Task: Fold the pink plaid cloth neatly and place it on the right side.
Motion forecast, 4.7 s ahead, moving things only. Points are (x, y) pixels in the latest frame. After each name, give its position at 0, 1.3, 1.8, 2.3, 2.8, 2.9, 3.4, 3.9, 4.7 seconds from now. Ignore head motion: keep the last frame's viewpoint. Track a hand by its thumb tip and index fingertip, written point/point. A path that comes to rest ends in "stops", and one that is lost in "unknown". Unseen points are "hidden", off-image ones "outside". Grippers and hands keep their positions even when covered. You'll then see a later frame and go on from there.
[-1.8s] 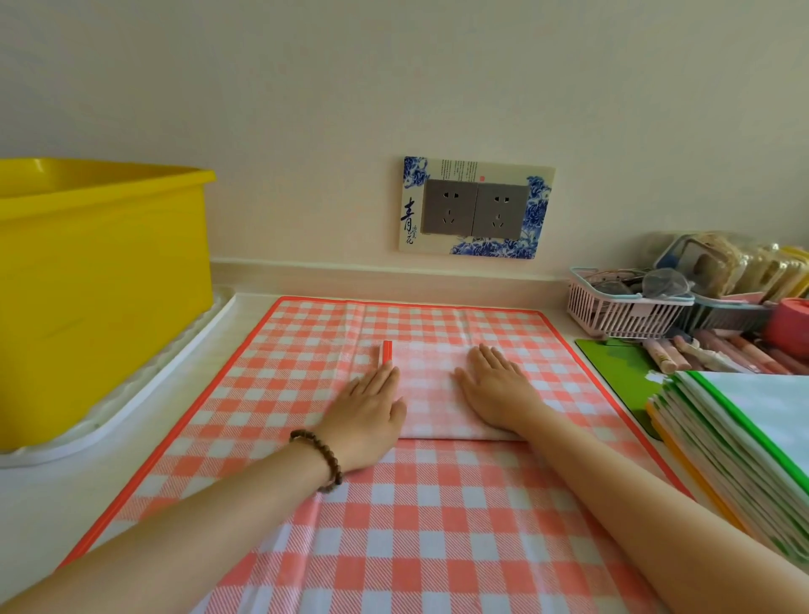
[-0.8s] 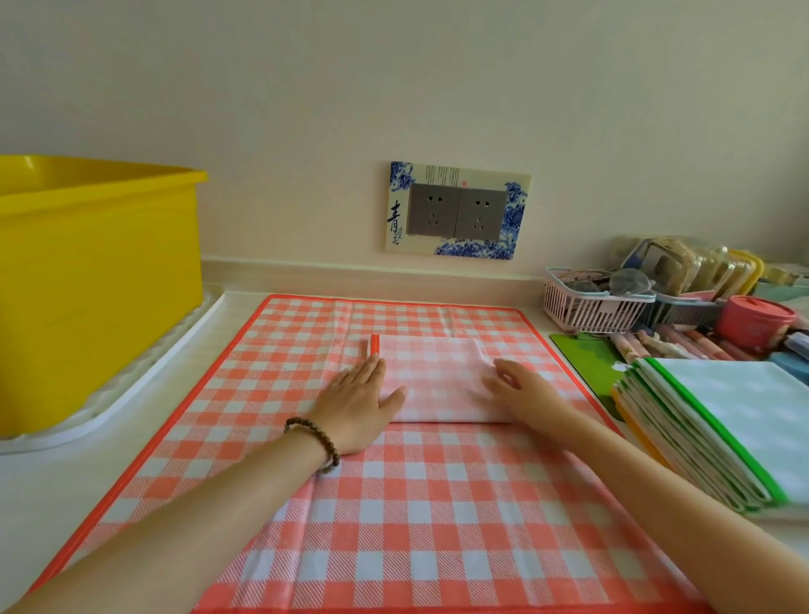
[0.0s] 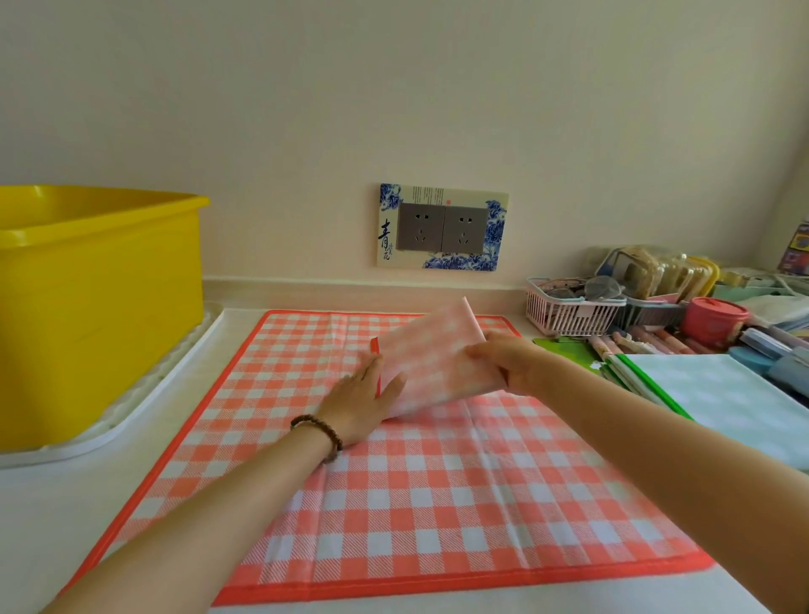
pink plaid cloth with red trim: (436, 361) (693, 398) (683, 402) (700, 388) stops
pink plaid cloth with red trim: (392, 424) (392, 424) (392, 424) (392, 424) (392, 424) (392, 424) (398, 416) (400, 391) (399, 373)
left hand: (407, 375)/(387, 351) (659, 380)/(653, 383) (657, 381)/(637, 384) (580, 369)/(546, 349) (417, 519)/(410, 428) (401, 552)/(408, 447) (397, 584)/(401, 532) (374, 435)/(390, 425) (388, 392)/(388, 359)
right hand: (464, 352)/(459, 344) (776, 391)/(772, 383) (771, 393)/(761, 388) (635, 366)/(629, 324) (462, 511)/(445, 449) (450, 539)/(426, 476) (453, 585)/(427, 548) (448, 423)/(425, 399) (422, 355)/(416, 355)

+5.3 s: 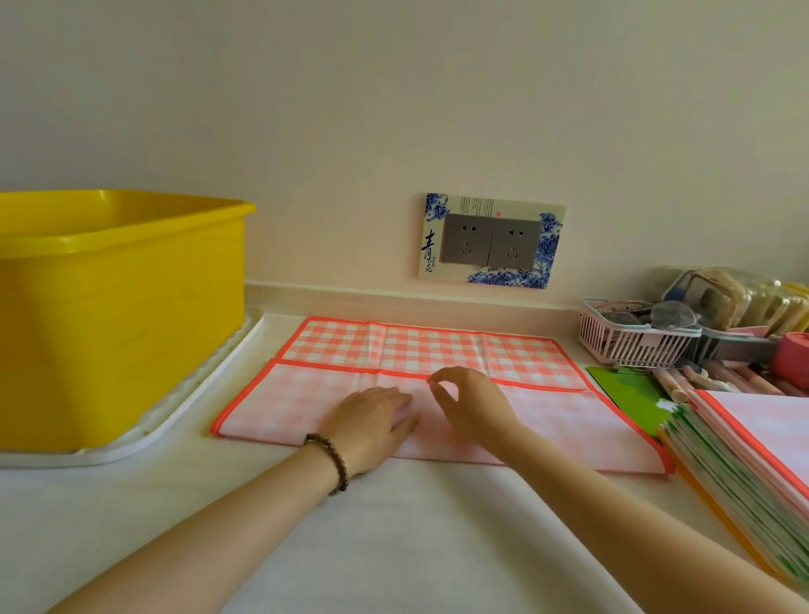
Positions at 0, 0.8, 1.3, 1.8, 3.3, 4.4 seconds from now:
pink plaid cloth with red trim: (432, 392) (430, 391) (427, 389) (430, 389) (430, 384) (443, 426)
left hand: (417, 412)/(412, 400) (415, 418)/(408, 384) (431, 430)/(419, 391) (424, 428)/(419, 391) (377, 432)/(388, 421) (415, 421)/(417, 410)
right hand: (433, 381)/(426, 376) (518, 411)/(519, 387) (541, 407)/(542, 388) (440, 429)/(436, 399) (494, 465)/(481, 438) (495, 395)/(491, 397)

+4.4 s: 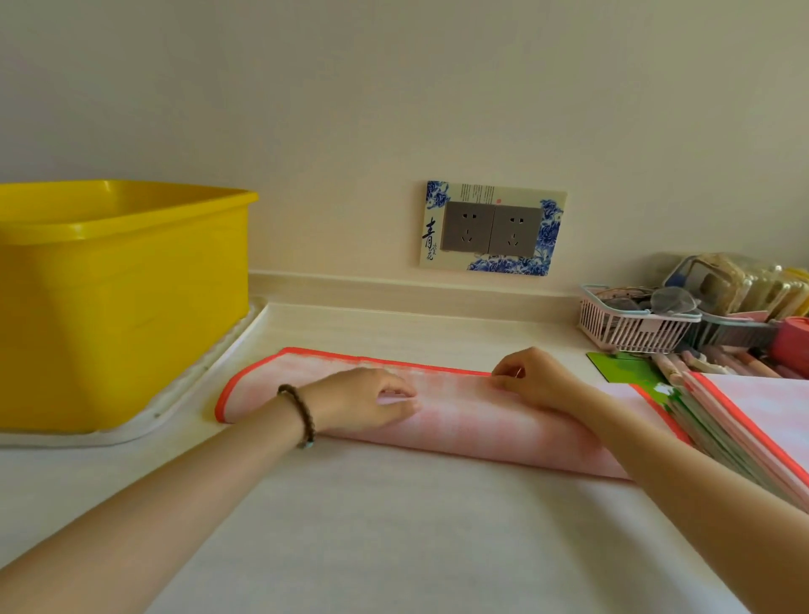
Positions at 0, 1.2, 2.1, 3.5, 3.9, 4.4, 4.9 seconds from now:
pink plaid cloth with red trim: (445, 411) (445, 405) (445, 403) (424, 433) (453, 429) (452, 439) (444, 434)
left hand: (416, 404)/(418, 394) (406, 400)/(410, 372) (427, 428)/(419, 381) (387, 418)/(402, 402) (418, 442)/(428, 401) (398, 530)/(414, 440) (391, 571)/(408, 448)
right hand: (494, 379)/(491, 381) (524, 407)/(528, 381) (461, 429)/(453, 396) (490, 418)/(466, 410) (502, 408)/(486, 395) (562, 481)/(521, 455) (529, 487)/(492, 455)

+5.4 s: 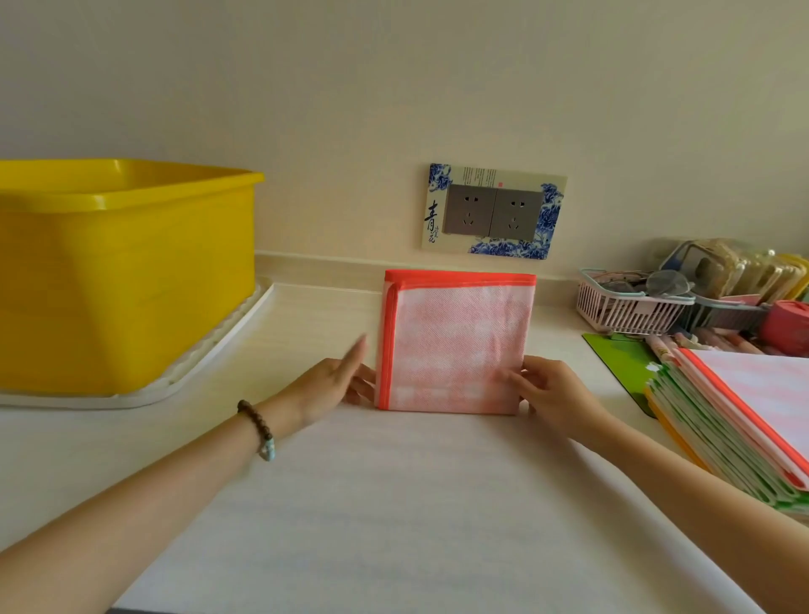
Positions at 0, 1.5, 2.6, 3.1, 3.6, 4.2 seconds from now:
pink plaid cloth with red trim: (455, 346) (439, 354) (448, 361) (463, 426) (476, 386) (455, 380)
left hand: (373, 337)/(389, 391) (414, 390)/(414, 357) (402, 419)/(419, 377) (399, 431)/(454, 436) (418, 415)/(406, 418) (408, 356)/(396, 329)
right hand: (499, 371)/(496, 383) (491, 392)/(498, 364) (536, 418)/(521, 410) (548, 473)/(501, 432) (532, 417)/(525, 423) (501, 379)/(503, 358)

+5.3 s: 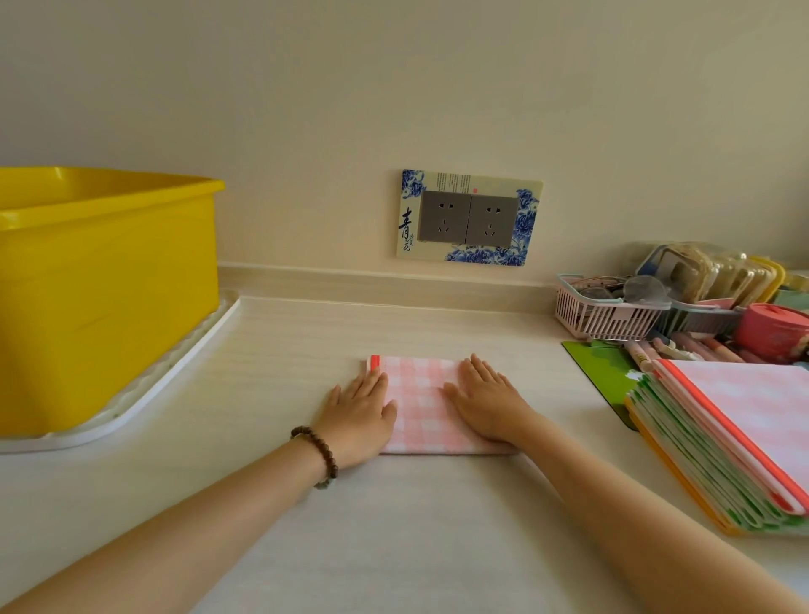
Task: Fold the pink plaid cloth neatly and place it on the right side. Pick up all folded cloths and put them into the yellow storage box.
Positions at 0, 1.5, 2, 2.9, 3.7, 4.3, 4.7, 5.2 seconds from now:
pink plaid cloth with red trim: (757, 413) (757, 413) (757, 413) (757, 413) (581, 464) (471, 455) (455, 456) (447, 415)
pink plaid cloth with red trim: (432, 403) (439, 382) (713, 301) (789, 423) (614, 413) (482, 407) (461, 403) (444, 333)
stack of folded green- and yellow-trimmed cloths: (718, 465) (718, 465) (718, 465) (718, 465) (642, 520) (488, 529) (463, 536) (444, 438)
left hand: (391, 396)/(386, 365) (394, 386)/(377, 352) (616, 295)/(615, 303) (738, 380)/(667, 391) (538, 370)/(568, 407) (415, 382)/(428, 417) (394, 385)/(411, 415) (392, 313)/(409, 335)
right hand: (448, 381)/(466, 357) (478, 389)/(458, 360) (774, 303)/(749, 294) outside (657, 423)/(653, 445) (510, 423)/(515, 427) (494, 401)/(487, 412) (475, 323)/(466, 333)

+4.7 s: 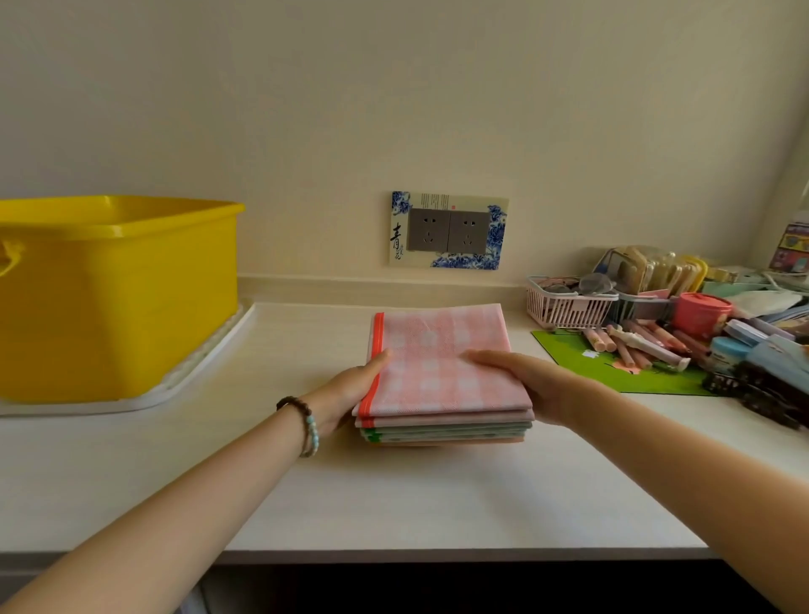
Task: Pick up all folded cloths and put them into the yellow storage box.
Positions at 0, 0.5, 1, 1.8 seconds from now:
pink plaid cloth with red trim: (442, 419) (434, 377) (416, 262) hidden
pink plaid cloth with red trim: (442, 363) (429, 312) (409, 213) (130, 127)
stack of folded green- and yellow-trimmed cloths: (442, 433) (429, 380) hidden hidden
left hand: (392, 350)/(406, 376) (388, 296)/(402, 316) (379, 194)/(382, 219) (76, 103)/(96, 134)
right hand: (466, 358)/(463, 371) (450, 303)/(446, 315) (429, 199)/(424, 210) (139, 86)/(151, 123)

